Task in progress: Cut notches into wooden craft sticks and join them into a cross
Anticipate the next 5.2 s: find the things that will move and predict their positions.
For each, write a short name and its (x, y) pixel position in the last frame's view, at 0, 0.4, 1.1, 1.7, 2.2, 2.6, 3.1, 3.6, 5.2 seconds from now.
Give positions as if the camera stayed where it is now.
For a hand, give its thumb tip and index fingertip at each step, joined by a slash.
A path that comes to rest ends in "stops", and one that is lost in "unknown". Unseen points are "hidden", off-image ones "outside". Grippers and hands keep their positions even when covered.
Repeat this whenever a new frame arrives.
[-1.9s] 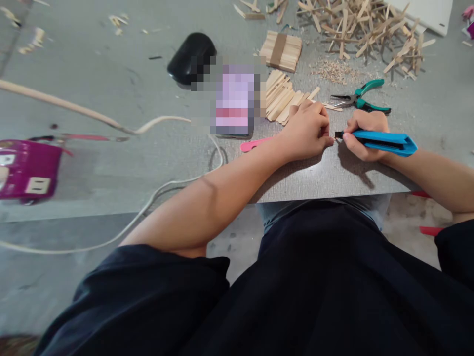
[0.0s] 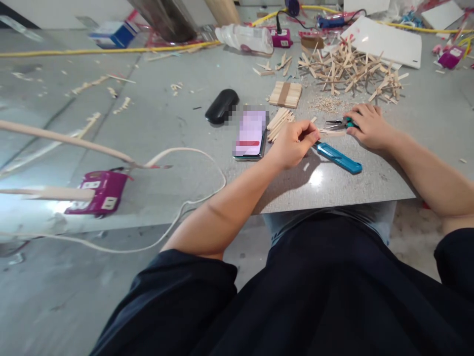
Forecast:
green-handled pliers: (348, 124) (349, 128) (347, 135) (347, 137) (346, 137) (344, 140) (346, 142) (348, 145) (349, 137)
wooden craft stick: (311, 125) (328, 130) (329, 137) (327, 141) (327, 141) (323, 143) (323, 144) (326, 151) (320, 141)
left hand: (319, 137)/(314, 142) (321, 128)/(311, 138) (328, 132)/(314, 139) (324, 129)/(313, 141) (326, 129)/(312, 140) (322, 130)/(306, 140) (322, 132)/(306, 142) (330, 137)/(313, 149) (323, 119)/(298, 138)
right hand: (346, 129)/(341, 120) (340, 141)/(338, 130) (341, 149)/(336, 137) (339, 150)/(335, 138) (340, 151)/(333, 138) (337, 152)/(333, 140) (340, 151)/(337, 140) (344, 151)/(337, 143) (341, 148)/(336, 138)

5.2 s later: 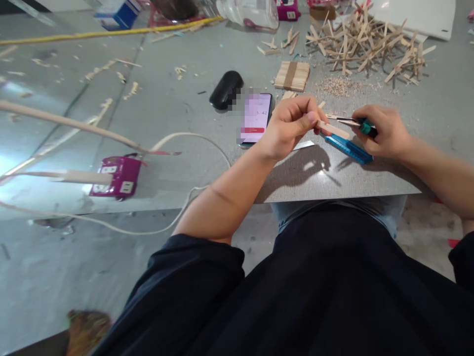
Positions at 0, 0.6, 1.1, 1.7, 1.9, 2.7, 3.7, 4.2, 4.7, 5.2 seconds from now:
green-handled pliers: (361, 124) (357, 132) (357, 126) (357, 118) (357, 119) (357, 119) (375, 125) (378, 122) (366, 125) (364, 126)
wooden craft stick: (329, 128) (335, 132) (325, 124) (327, 107) (328, 108) (328, 108) (344, 123) (344, 124) (334, 119) (336, 108)
left hand: (333, 102)/(304, 124) (337, 119)/(312, 126) (335, 110)/(310, 123) (321, 103)/(315, 116) (320, 108)/(319, 116) (323, 120)/(322, 119) (337, 145)/(333, 150) (337, 145)/(332, 151) (334, 132)/(328, 138) (341, 130)/(329, 131)
right hand: (351, 136)/(346, 125) (349, 144)/(343, 134) (350, 138)/(344, 128) (361, 128)/(351, 112) (358, 128)/(351, 114) (360, 125)/(354, 112) (366, 120)/(365, 117) (368, 119)/(367, 117) (364, 127)/(359, 123) (355, 130)/(356, 129)

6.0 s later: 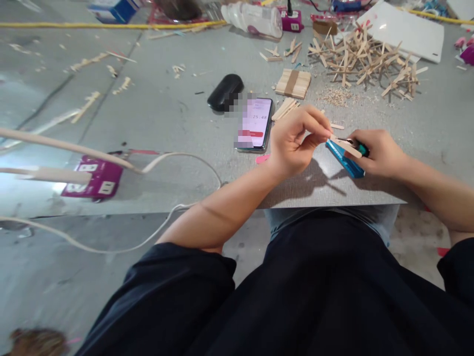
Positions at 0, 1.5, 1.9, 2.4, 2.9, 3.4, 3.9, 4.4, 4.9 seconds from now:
green-handled pliers: (358, 145) (359, 153) (358, 155) (356, 148) (354, 148) (352, 151) (353, 145) (358, 138) (359, 139)
wooden craft stick: (340, 142) (340, 152) (338, 150) (331, 141) (331, 144) (328, 147) (330, 138) (327, 124) (335, 123)
left hand: (330, 135)/(326, 140) (335, 137)/(320, 148) (336, 130)/(314, 149) (335, 131)/(320, 132) (342, 130)/(316, 137) (339, 129)/(315, 139) (325, 125)/(311, 133) (325, 109)/(315, 124) (335, 125)/(327, 124)
right hand: (343, 156)/(351, 153) (347, 167)/(354, 161) (342, 168)/(356, 164) (349, 159)/(351, 158) (350, 158)/(347, 156) (346, 162)/(349, 161) (352, 150)/(348, 143) (354, 145)/(348, 139) (349, 149)/(350, 148)

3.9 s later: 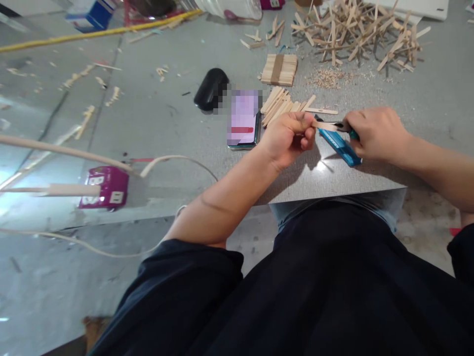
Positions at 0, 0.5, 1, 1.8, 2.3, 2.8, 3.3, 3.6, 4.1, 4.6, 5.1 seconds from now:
green-handled pliers: (350, 130) (352, 118) (348, 118) (347, 122) (329, 130) (320, 140) (321, 144) (324, 143) (325, 143) (328, 142) (326, 135)
wooden craft stick: (323, 125) (317, 109) (326, 107) (324, 120) (327, 121) (328, 118) (330, 123) (331, 123) (325, 122) (331, 120) (325, 97)
left hand: (315, 110)/(301, 121) (313, 92)/(303, 110) (325, 108)/(317, 109) (341, 130)/(320, 87) (343, 124)/(321, 95) (328, 94)/(314, 106) (325, 92)/(312, 117) (319, 91)/(310, 123) (315, 98)/(309, 127) (321, 90)/(310, 124) (327, 116)/(322, 136)
right hand: (349, 135)/(344, 128) (351, 129)/(344, 124) (345, 134)/(346, 133) (345, 136)/(342, 133) (342, 141)/(341, 137) (335, 147)/(344, 144) (336, 150)/(341, 146) (338, 152)/(340, 147) (339, 157)/(340, 151) (344, 152)/(350, 149) (344, 146)/(348, 143)

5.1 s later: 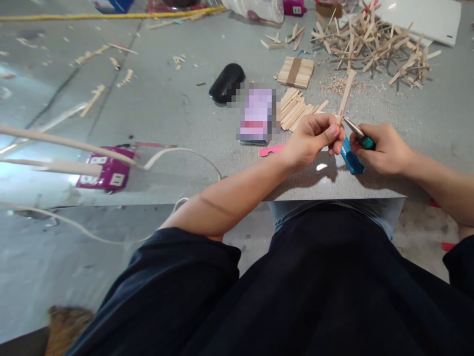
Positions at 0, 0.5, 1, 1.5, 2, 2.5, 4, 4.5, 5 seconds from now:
green-handled pliers: (363, 138) (403, 90) (371, 116) (380, 117) stops
wooden craft stick: (344, 105) (339, 102) (328, 95) (325, 94) (327, 94) (327, 100) (341, 118) (342, 113) (346, 129)
wooden craft stick: (336, 117) (336, 117) (336, 117) (336, 117) (349, 107) (346, 105) (344, 125) (343, 123) (345, 135)
left hand: (346, 122)/(334, 141) (337, 119)/(327, 133) (333, 106)/(325, 119) (327, 102)/(322, 115) (327, 107)/(324, 115) (336, 103)/(324, 119) (347, 128)/(337, 141) (351, 120)/(340, 136) (355, 138)/(338, 150)
right hand: (352, 153)/(356, 150) (379, 110)/(382, 108) (361, 127)/(366, 120) (343, 118)/(342, 121) (360, 101)/(354, 102) (356, 104)/(355, 108) (352, 118)/(353, 124) (345, 127)/(348, 130) (339, 137)/(348, 140)

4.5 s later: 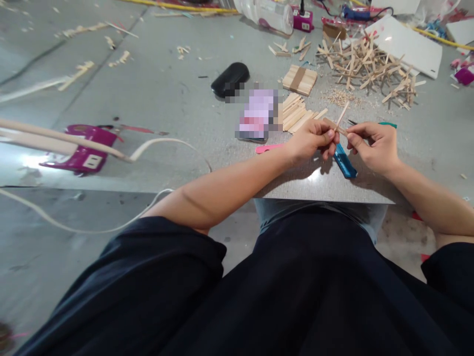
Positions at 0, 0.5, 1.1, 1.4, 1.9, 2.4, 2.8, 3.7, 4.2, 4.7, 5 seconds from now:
wooden craft stick: (338, 123) (342, 137) (343, 136) (341, 135) (342, 136) (342, 140) (343, 142) (347, 128) (344, 121) (323, 91) (322, 97)
wooden craft stick: (341, 130) (341, 140) (343, 140) (344, 138) (346, 137) (348, 142) (349, 143) (353, 134) (352, 132) (346, 130) (349, 134)
left hand: (346, 129)/(335, 143) (349, 146)/(333, 156) (348, 143)/(334, 156) (346, 143)/(334, 154) (350, 141)/(338, 147) (350, 146)/(337, 147) (351, 153)/(339, 150) (356, 147)/(344, 152) (346, 127)/(325, 148) (326, 83)/(307, 126) (319, 78)/(305, 126)
right hand: (340, 135)/(343, 139) (335, 144)/(342, 148) (337, 143)/(344, 145) (337, 145)/(341, 144) (335, 147)/(343, 143) (336, 148)/(346, 147) (337, 150)/(348, 148) (354, 136)/(355, 153) (364, 131)/(363, 154) (346, 133)/(352, 140) (342, 136)/(346, 137)

